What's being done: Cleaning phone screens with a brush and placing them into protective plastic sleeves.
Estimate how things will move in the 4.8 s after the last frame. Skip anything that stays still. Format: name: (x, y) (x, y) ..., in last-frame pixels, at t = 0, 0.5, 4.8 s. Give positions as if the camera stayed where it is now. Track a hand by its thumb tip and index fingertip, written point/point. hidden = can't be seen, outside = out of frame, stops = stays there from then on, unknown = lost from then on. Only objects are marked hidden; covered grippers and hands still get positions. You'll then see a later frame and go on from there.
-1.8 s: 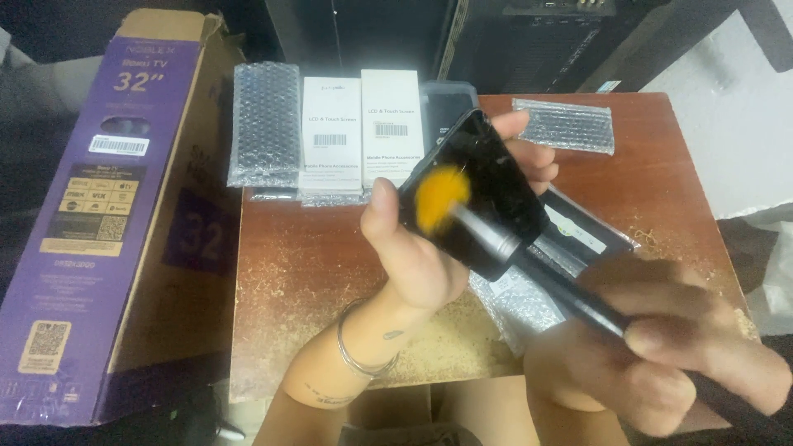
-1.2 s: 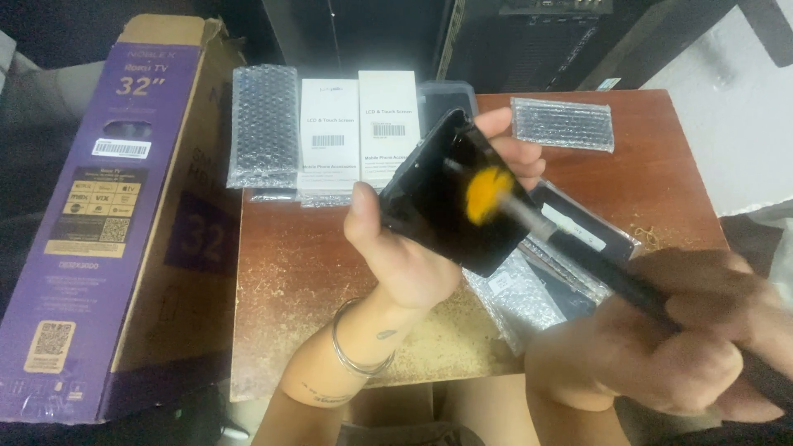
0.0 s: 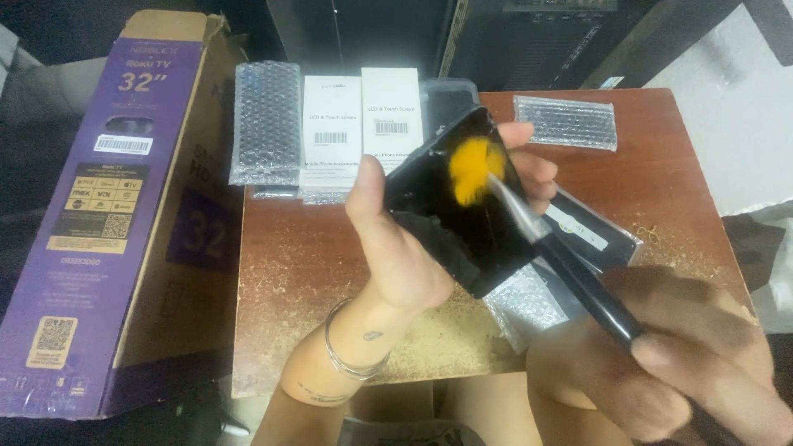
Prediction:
cracked black phone screen: (461, 202) (429, 182) (272, 207)
black brush with yellow bristles: (607, 310) (647, 325) (575, 292)
left hand: (361, 163)/(522, 138) (302, 161)/(473, 114) (172, 389)/(137, 183)
right hand: (660, 304)/(624, 348) (706, 354)/(646, 330) (632, 355)/(581, 301)

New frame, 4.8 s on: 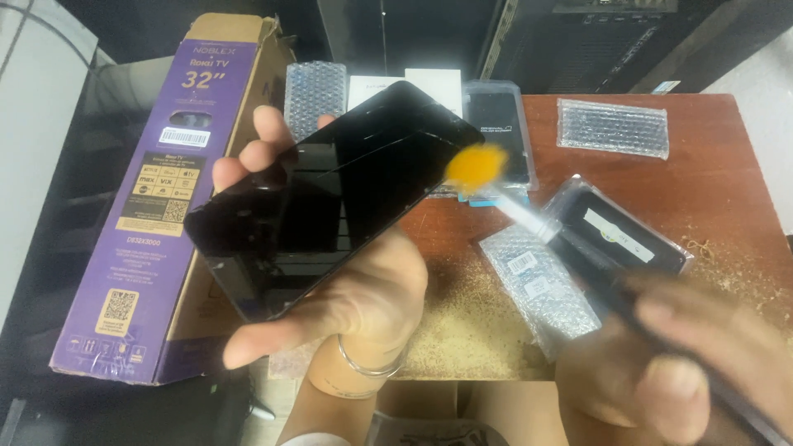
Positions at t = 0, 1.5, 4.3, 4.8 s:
cracked black phone screen: (337, 198) (391, 165) (554, 265) (552, 267)
left hand: (239, 358)/(228, 169) (312, 273)/(307, 128) (577, 298)/(516, 257) (570, 309)/(506, 259)
right hand: (694, 371)/(636, 314) (678, 375)/(631, 315) unknown

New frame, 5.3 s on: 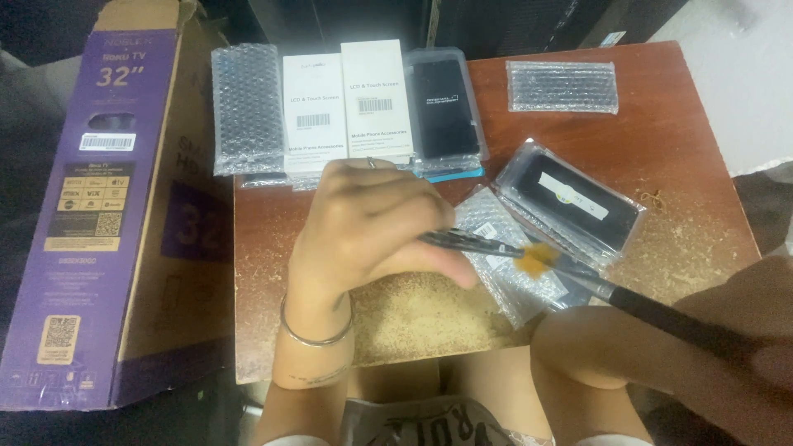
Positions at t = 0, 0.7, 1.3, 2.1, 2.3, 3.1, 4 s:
cracked black phone screen: (468, 243) (321, 186) (396, 173) (410, 174) (400, 174) (353, 164) (264, 172)
black brush with yellow bristles: hidden (523, 275) (569, 270) (611, 228) (584, 254) (536, 274) (545, 337)
left hand: (471, 281)/(432, 228) (265, 133)/(368, 70) (324, 126)/(434, 35) (358, 167)/(438, 49) (338, 166)/(426, 40) (248, 153)/(335, 21) (104, 229)/(127, 60)

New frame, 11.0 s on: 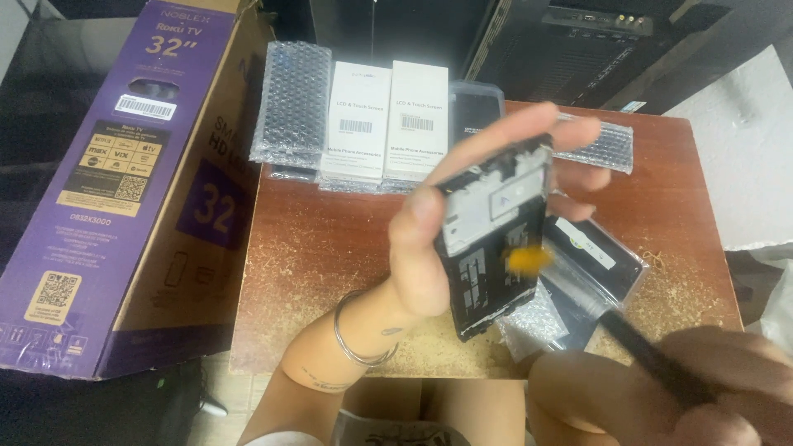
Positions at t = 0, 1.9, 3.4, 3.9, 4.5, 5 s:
cracked black phone screen: (492, 235) (387, 164) (442, 304) (442, 303) (448, 298) (451, 291)
black brush with yellow bristles: (663, 369) (639, 313) (504, 419) outside outside outside
left hand: (437, 196)/(556, 121) (230, 171)/(374, 43) (461, 242)/(480, 261) (463, 245)/(478, 259) (465, 238)/(492, 279) (461, 232)/(491, 270)
right hand: outside/(724, 399) (719, 357)/(638, 348) (482, 288)/(488, 300) (478, 296)/(482, 303) (464, 346)/(469, 352) (473, 353)/(473, 358)

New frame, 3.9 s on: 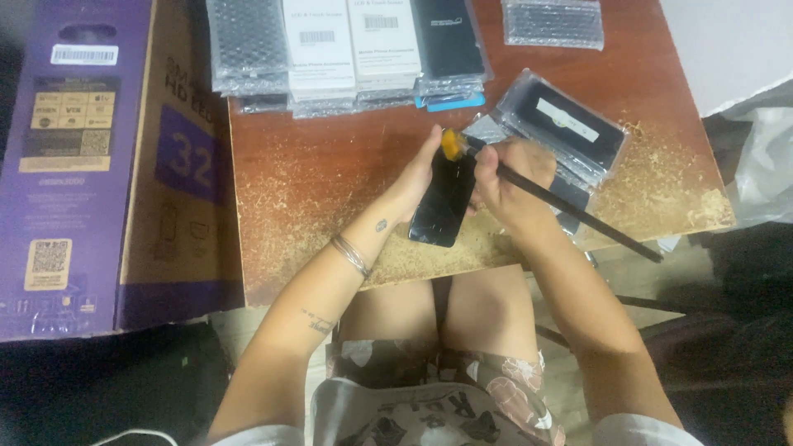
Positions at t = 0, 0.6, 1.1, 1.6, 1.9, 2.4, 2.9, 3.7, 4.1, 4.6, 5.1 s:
cracked black phone screen: (444, 192) (449, 189) (451, 179) (252, 76) (273, 110) (371, 170) (424, 239) (428, 277) (451, 256) (468, 272) (489, 278)
black brush with yellow bristles: (548, 198) (526, 280) (560, 272) (439, 193) (419, 184) stops
bubble wrap sleeve with barcode labels: (488, 131) (488, 131) (488, 131) (488, 131) (532, 163) (544, 194) (562, 254) (561, 300) (538, 288) stops
left hand: (455, 120)/(471, 147) (455, 122)/(488, 163) (451, 112)/(486, 153) (145, 110)/(232, 13) (176, 159)/(203, 30) (294, 235)/(310, 91) (342, 287)/(354, 131) (367, 326)/(378, 172) (424, 325)/(418, 175) (490, 345)/(475, 218) (495, 348)/(514, 247)
right hand: (478, 163)/(483, 177) (472, 225)/(477, 234) (482, 230)/(481, 239) (403, 199)/(386, 186) (444, 176)/(477, 123) (492, 234)/(541, 154) (478, 284)/(538, 180) (478, 313)/(493, 218) (463, 314)/(477, 237) (457, 321)/(478, 236) (466, 316)/(477, 255)

